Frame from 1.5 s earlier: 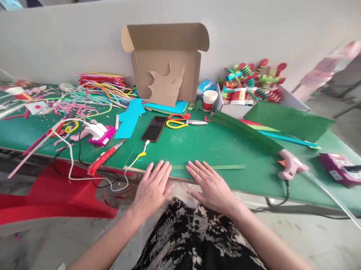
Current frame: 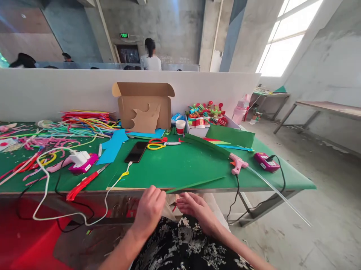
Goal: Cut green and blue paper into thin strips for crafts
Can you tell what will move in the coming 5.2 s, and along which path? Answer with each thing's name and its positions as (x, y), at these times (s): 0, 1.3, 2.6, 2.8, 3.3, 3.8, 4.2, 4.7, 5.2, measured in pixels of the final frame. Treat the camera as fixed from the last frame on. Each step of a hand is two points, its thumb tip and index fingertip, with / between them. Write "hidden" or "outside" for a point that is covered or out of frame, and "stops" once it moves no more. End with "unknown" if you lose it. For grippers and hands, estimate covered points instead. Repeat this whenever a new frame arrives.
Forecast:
narrow green paper strip: (195, 184) (161, 181) (201, 179) (210, 184) (203, 200) (192, 205) (181, 165) (183, 151) (183, 150)
left hand: (165, 195)/(164, 205) (179, 184)/(180, 187) (193, 196)/(190, 213) (203, 198)/(197, 214) (187, 215)/(178, 232) (164, 216)/(162, 230) (155, 167)/(147, 179) (150, 164)/(150, 169) (150, 164)/(151, 169)
right hand: (183, 194)/(178, 199) (188, 191)/(181, 204) (197, 198)/(184, 190) (195, 190)/(179, 191) (221, 181)/(208, 186) (229, 185)/(226, 191) (206, 153)/(209, 160) (203, 147)/(201, 148) (214, 144)/(213, 145)

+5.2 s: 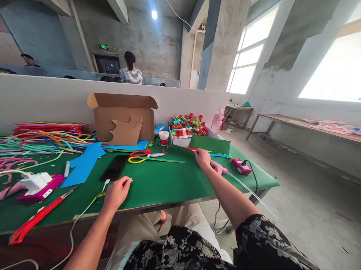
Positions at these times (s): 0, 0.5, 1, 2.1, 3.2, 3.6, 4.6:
narrow blue paper strip: (217, 154) (217, 154) (209, 155) (157, 175) (157, 175) (160, 174) (157, 156)
left hand: (131, 179)/(132, 185) (129, 182)/(130, 186) (131, 183)/(131, 187) (128, 178)/(131, 172) (133, 182)/(141, 175) (134, 181)/(140, 172) (134, 181)/(141, 178)
right hand: (196, 153)/(195, 153) (191, 158)/(193, 157) (209, 155)/(210, 152) (163, 178)/(160, 176) (162, 177)/(160, 179) (166, 174)/(162, 173) (157, 162)/(159, 156)

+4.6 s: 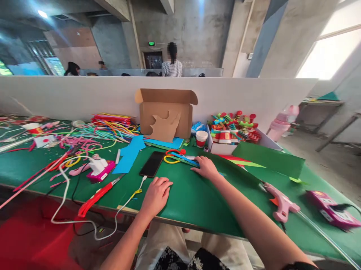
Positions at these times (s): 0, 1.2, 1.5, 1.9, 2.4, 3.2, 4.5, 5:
long blue paper sheet: (128, 156) (134, 147) (131, 151) (195, 189) (212, 205) (215, 210) stops
short blue paper piece: (132, 149) (137, 143) (136, 144) (153, 154) (153, 154) (149, 163) stops
left hand: (168, 187)/(175, 184) (133, 161)/(129, 157) (134, 145)/(131, 147) (183, 200)/(187, 199) (187, 218)/(193, 214) (139, 163)/(145, 161) (134, 165)/(144, 164) (139, 161)/(141, 165)
right hand: (192, 169)/(195, 161) (195, 191)/(193, 195) (198, 189)/(195, 191) (189, 214)/(179, 201) (191, 225)/(191, 211) (200, 217)/(192, 209) stops

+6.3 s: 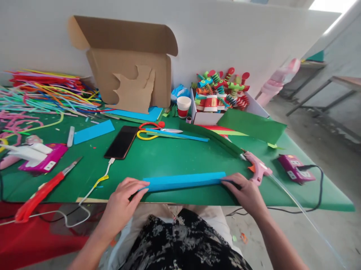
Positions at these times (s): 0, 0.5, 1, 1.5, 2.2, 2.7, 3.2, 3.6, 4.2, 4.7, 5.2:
left hand: (147, 189)/(149, 189) (148, 179)/(143, 190) (149, 178)/(145, 190) (151, 183)/(145, 191) (149, 183)/(144, 191) (146, 186)/(141, 192) (146, 186)/(141, 192) (146, 185)/(142, 191) (146, 181)/(150, 170) (157, 189)/(178, 186) (157, 190)/(176, 188)
right hand: (223, 179)/(219, 181) (221, 173)/(225, 180) (222, 172)/(227, 182) (223, 174)/(227, 182) (224, 174)/(227, 182) (223, 174)/(227, 182) (223, 174)/(227, 182) (223, 174)/(227, 182) (223, 175)/(227, 176) (222, 173)/(226, 176) (196, 204)/(179, 188)

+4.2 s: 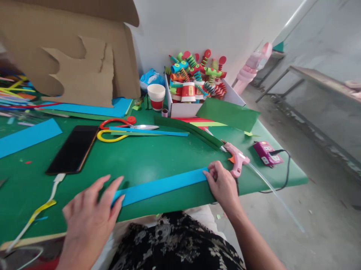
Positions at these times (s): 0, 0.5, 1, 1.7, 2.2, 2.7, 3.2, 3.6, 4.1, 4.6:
long blue paper sheet: (162, 185) (167, 184) (170, 183) (165, 186) stops
left hand: (115, 194)/(119, 180) (131, 201)/(156, 193) (132, 201)/(154, 194) (133, 205)/(155, 196) (129, 200)/(155, 194) (60, 227)/(113, 204) (187, 212)/(177, 176) (136, 221)/(125, 190) (156, 225)/(146, 188) (135, 223)/(128, 192)
right hand: (206, 171)/(209, 172) (205, 169)/(209, 172) (177, 217)/(154, 204) (172, 227)/(166, 186) (175, 225)/(175, 179) (156, 236)/(150, 193) (165, 214)/(147, 195) (189, 196)/(187, 173) (167, 214)/(165, 179) (180, 198)/(181, 171)

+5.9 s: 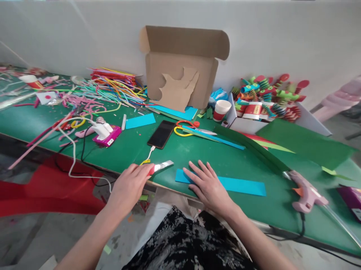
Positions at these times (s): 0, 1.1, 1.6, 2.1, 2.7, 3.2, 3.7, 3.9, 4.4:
red utility knife: (149, 171) (152, 178) (152, 181) (157, 181) (158, 182) (159, 183) (166, 184) (169, 186) (157, 182)
left hand: (149, 174)/(155, 166) (151, 181)/(164, 177) (152, 184)/(166, 179) (155, 185)/(170, 179) (155, 186)/(170, 181) (158, 189)/(174, 181) (163, 190)/(178, 183) (165, 191)/(179, 185) (159, 188)/(169, 181)
right hand: (190, 184)/(182, 169) (191, 182)/(181, 171) (191, 182)/(181, 172) (192, 181)/(181, 171) (207, 182)/(194, 177) stops

